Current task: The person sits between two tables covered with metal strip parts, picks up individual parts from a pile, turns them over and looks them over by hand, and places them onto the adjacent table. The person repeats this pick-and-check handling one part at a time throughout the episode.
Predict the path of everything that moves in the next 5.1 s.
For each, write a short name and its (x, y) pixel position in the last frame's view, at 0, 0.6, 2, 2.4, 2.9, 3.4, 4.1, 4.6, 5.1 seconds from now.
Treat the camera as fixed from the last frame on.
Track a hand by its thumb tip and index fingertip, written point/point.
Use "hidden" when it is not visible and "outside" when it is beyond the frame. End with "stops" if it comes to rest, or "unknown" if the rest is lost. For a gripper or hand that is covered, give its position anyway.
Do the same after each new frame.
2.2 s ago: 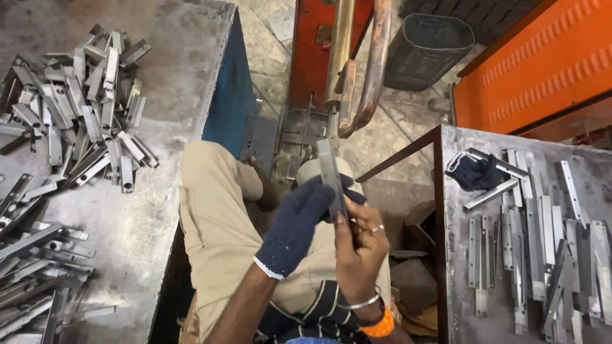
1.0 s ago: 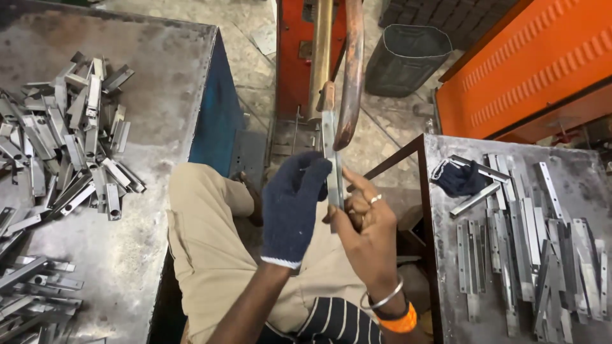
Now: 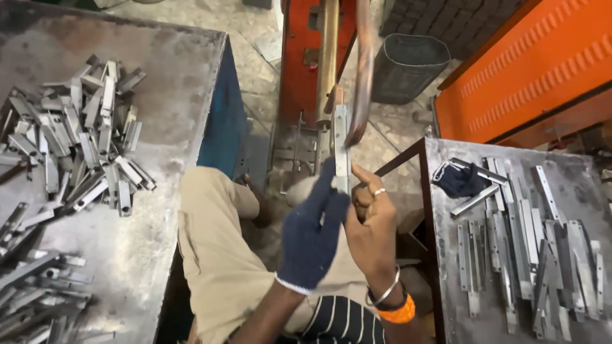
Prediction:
metal channel strip with nested insert: (341, 151) (142, 227) hidden hidden hidden hidden hidden hidden hidden
short metal channel: hidden hidden (116, 233) (202, 186) (314, 185) (367, 210) (286, 193) (281, 204) (287, 211)
long perforated metal strip: (463, 258) (463, 258) (463, 258) (463, 258) (463, 258) (463, 258) (369, 213) (327, 222) (325, 218)
left hand: (340, 195)/(327, 158) (117, 224)/(138, 209) (112, 239)/(127, 240) (188, 204)/(202, 205) (309, 200)/(306, 178) (371, 216)/(376, 209) (286, 185)/(290, 181) (276, 198)/(285, 199) (285, 208)/(296, 202)
right hand: (342, 197)/(351, 167) (178, 233)/(180, 226) (201, 224)/(204, 224) (218, 202)/(218, 196) (317, 184)/(320, 186) (479, 245)/(484, 245) (374, 233)/(375, 213) (322, 216)/(323, 199) (320, 211)/(319, 197)

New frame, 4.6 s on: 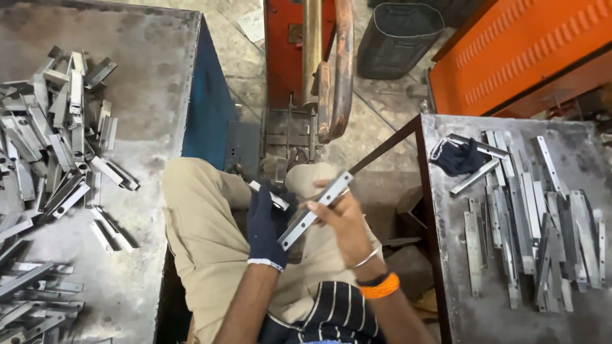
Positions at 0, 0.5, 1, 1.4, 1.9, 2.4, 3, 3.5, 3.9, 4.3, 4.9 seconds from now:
short metal channel: (270, 196) (275, 202) (280, 198) (275, 189) (269, 185) (260, 180) (278, 173) stops
long perforated metal strip: (316, 211) (315, 207) (293, 203) (286, 198) (280, 195) (268, 188) (285, 183) stops
left hand: (263, 190)/(273, 191) (272, 200)/(284, 193) (279, 201)/(292, 197) (277, 195)/(289, 192) (282, 199)/(285, 182) (258, 187)/(274, 182) (276, 194)/(280, 182) (283, 189)/(291, 191) (284, 192)/(293, 191) (285, 190)/(296, 190) (280, 188)/(293, 190)
right hand: (310, 205)/(311, 188) (309, 200)/(308, 186) (295, 207)/(295, 191) (291, 213)/(288, 188) (290, 208)/(284, 187) (278, 218)/(273, 187) (294, 209)/(295, 187) stops

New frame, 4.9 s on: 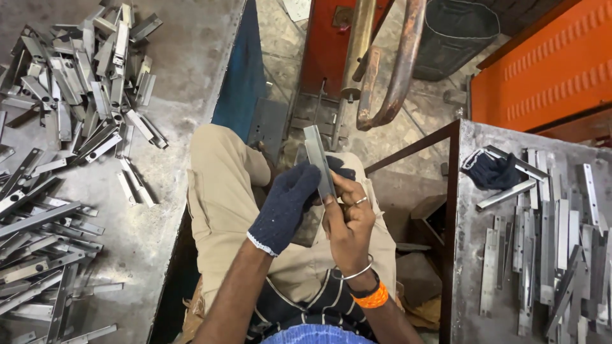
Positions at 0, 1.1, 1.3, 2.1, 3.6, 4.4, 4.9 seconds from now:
short metal channel: (317, 158) (351, 156) (374, 150) (378, 139) (372, 111) hidden hidden
long perforated metal strip: (320, 168) (362, 166) (395, 158) (409, 146) (387, 117) outside outside
short metal channel: (126, 188) (126, 188) (126, 188) (126, 188) (126, 188) (126, 199) (186, 160)
left hand: (314, 172)/(326, 176) (351, 180)/(366, 175) (371, 166)/(389, 172) (376, 146)/(393, 154) (353, 163)/(355, 156) (127, 191)/(112, 195) (201, 176)/(201, 173)
right hand: (328, 198)/(332, 174) (352, 204)/(362, 180) (372, 199)/(383, 176) (375, 197)/(388, 160) (364, 176)/(378, 146) (202, 214)/(198, 203) (254, 172)/(249, 163)

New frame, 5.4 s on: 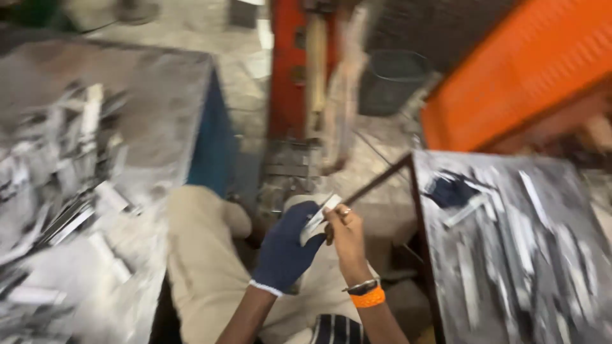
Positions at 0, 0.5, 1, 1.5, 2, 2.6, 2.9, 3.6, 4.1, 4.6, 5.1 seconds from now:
short metal channel: (320, 218) (338, 240) (353, 253) (353, 253) (293, 243) (251, 232) (256, 231) (266, 229) (264, 232) (267, 230) (273, 230)
long perforated metal strip: (466, 210) (466, 210) (469, 231) (511, 232) (329, 238) (267, 234) (274, 231) (283, 229) (283, 231) (281, 229) (286, 229)
left hand: (320, 231)/(321, 215) (340, 241)/(338, 230) (345, 240)/(347, 232) (339, 245)/(345, 238) (284, 236)/(292, 226) (258, 235)/(271, 223) (267, 238)/(281, 225) (276, 241)/(284, 232) (277, 241)/(286, 231) (270, 237)/(284, 229) (275, 238)/(287, 232)
right hand: (327, 208)/(321, 212) (428, 233)/(425, 234) (469, 229)/(473, 237) (521, 243)/(509, 236) (330, 240)/(328, 223) (277, 261)/(274, 230) (285, 259)/(285, 229) (291, 256)/(293, 234) (290, 259)/(292, 234) (287, 261)/(289, 235) (289, 268)/(291, 236)

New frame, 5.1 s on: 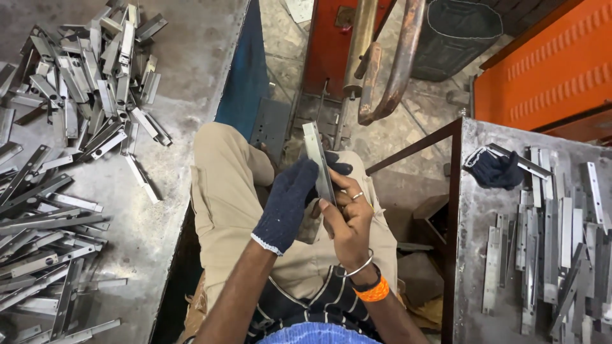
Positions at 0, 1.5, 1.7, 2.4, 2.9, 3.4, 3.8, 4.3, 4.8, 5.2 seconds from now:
short metal channel: (316, 155) (381, 94) (384, 85) (387, 106) hidden hidden hidden hidden hidden hidden
long perforated metal strip: (319, 165) (368, 114) (370, 106) (375, 124) (52, 229) stops
short metal channel: (149, 189) (149, 189) (149, 189) (149, 189) (149, 189) (141, 191) (175, 190) (329, 171) (372, 183) (367, 191)
long perforated metal strip: (491, 270) (491, 270) (491, 270) (491, 270) (491, 270) (491, 270) (491, 270) (491, 270) (491, 270) (489, 244)
left hand: (309, 171)/(320, 168) (379, 144)/(369, 120) (388, 149)/(373, 102) (388, 169)/(375, 128) (161, 180)/(180, 176) (156, 193)/(149, 200) (164, 194)/(170, 195) (315, 170)/(323, 156) (363, 173)/(374, 167) (359, 180)/(368, 176)
right hand: (323, 202)/(327, 170) (376, 157)/(389, 118) (369, 144)/(384, 107) (376, 170)/(386, 143) (255, 196)/(258, 191) (236, 215)/(236, 204) (231, 206)/(229, 194) (338, 189)/(337, 184) (481, 226)/(490, 233) (485, 261)/(490, 264)

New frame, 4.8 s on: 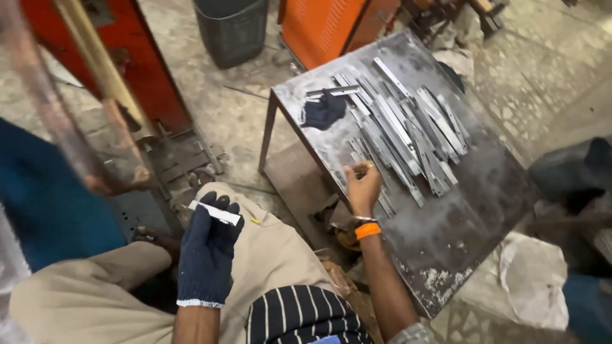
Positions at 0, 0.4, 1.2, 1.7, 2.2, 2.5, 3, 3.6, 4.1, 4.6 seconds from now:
short metal channel: (215, 213) (222, 219) (214, 219) (199, 229) (83, 277) (131, 267) (154, 265) (143, 246) (145, 235) (149, 234)
long perforated metal strip: (383, 200) (365, 172) (342, 165) (248, 202) (129, 319) (140, 289) (150, 268) (111, 281) (104, 278) (109, 275)
left hand: (200, 211)/(212, 195) (207, 215)/(219, 202) (198, 217)/(209, 203) (181, 236)/(188, 214) (61, 292)/(74, 276) (108, 286)/(121, 272) (130, 278)/(143, 264) (135, 265)/(154, 251) (137, 262)/(150, 241) (138, 263)/(156, 240)
right hand: (345, 167)/(354, 167) (373, 186)/(377, 186) (344, 172)/(348, 164) (261, 205)/(259, 184) (186, 285)/(174, 277) (173, 273)/(163, 239) (182, 260)/(176, 242) (171, 278)/(150, 254) (176, 268)/(161, 244) (182, 266)/(168, 240)

